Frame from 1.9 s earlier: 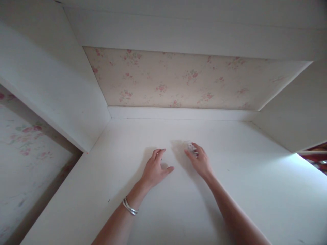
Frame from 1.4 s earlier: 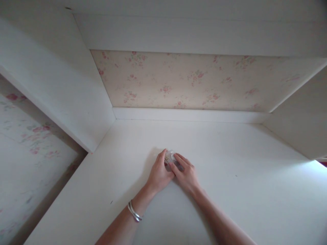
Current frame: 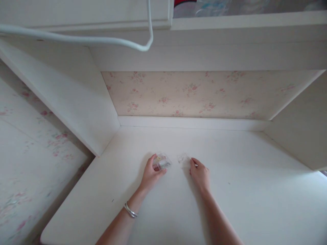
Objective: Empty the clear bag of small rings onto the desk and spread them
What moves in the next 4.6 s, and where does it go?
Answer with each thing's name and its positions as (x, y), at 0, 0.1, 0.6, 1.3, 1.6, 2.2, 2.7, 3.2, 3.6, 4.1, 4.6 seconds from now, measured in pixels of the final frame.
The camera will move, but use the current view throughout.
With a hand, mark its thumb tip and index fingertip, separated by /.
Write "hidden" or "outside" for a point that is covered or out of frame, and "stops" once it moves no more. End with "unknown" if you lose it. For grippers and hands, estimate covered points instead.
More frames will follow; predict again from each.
small clear plastic container: (161, 163) (161, 161) (140, 149) (132, 144) (137, 149) (154, 165) (165, 171) (163, 171) (169, 176) (170, 176) (172, 183)
clear plastic lid: (184, 161) (185, 160) (185, 161) (184, 160) (185, 159) (182, 160) (183, 164) (168, 164) (169, 171) (171, 172) (172, 180)
bunch of small colored rings: (161, 163) (161, 162) (140, 150) (135, 143) (138, 144) stops
left hand: (166, 169)/(158, 155) (165, 168)/(156, 155) (145, 154)/(137, 143) (127, 145)/(136, 136) (129, 146)/(138, 138) (160, 170)/(149, 155) (174, 179)/(161, 160) (163, 169)/(160, 162) (164, 170)/(162, 163) (166, 171)/(165, 164) (167, 170)/(169, 170)
right hand: (192, 160)/(190, 159) (192, 160)/(190, 159) (193, 159)/(191, 159) (191, 160)/(189, 159) (189, 161)/(190, 157) (189, 161)/(187, 164) (183, 165)/(183, 163) (167, 182)/(161, 175) (176, 171)/(173, 165) (178, 172)/(176, 166) (178, 174)/(176, 169)

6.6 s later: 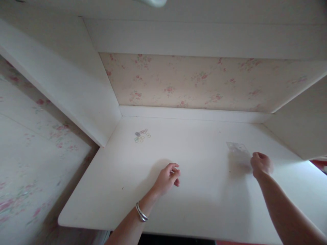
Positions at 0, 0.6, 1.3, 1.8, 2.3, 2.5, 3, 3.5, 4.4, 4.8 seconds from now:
bunch of small colored rings: (142, 135) (142, 135) (145, 136) (146, 136) (159, 140) (164, 141) (179, 145) (181, 144) stops
left hand: (180, 171)/(180, 167) (144, 142)/(140, 139) (150, 130)/(145, 130) (145, 129)/(145, 130) (162, 137)/(159, 132) (177, 143)/(176, 137) (174, 140)/(177, 139) (186, 156)/(187, 151) (183, 156)/(182, 148) (179, 151)/(179, 147)

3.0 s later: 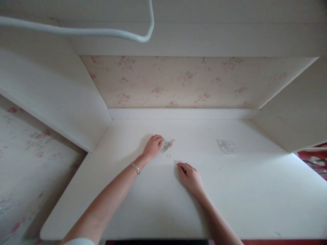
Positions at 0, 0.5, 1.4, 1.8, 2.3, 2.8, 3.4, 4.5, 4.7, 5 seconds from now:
left hand: (162, 141)/(166, 140) (174, 156)/(176, 151) (171, 157)/(171, 149) (167, 153)/(168, 148) (163, 154)/(164, 154) (164, 154)/(165, 149) (166, 154)/(167, 154) (170, 145)/(169, 147) (169, 146)/(169, 146) (171, 150)/(170, 146)

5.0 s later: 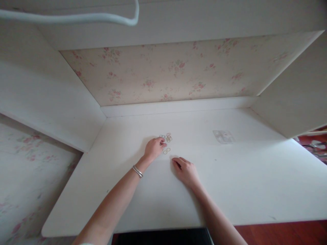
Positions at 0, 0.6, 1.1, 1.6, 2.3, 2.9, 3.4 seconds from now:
left hand: (166, 145)/(165, 141) (152, 152)/(154, 151) (147, 162)/(149, 162) stops

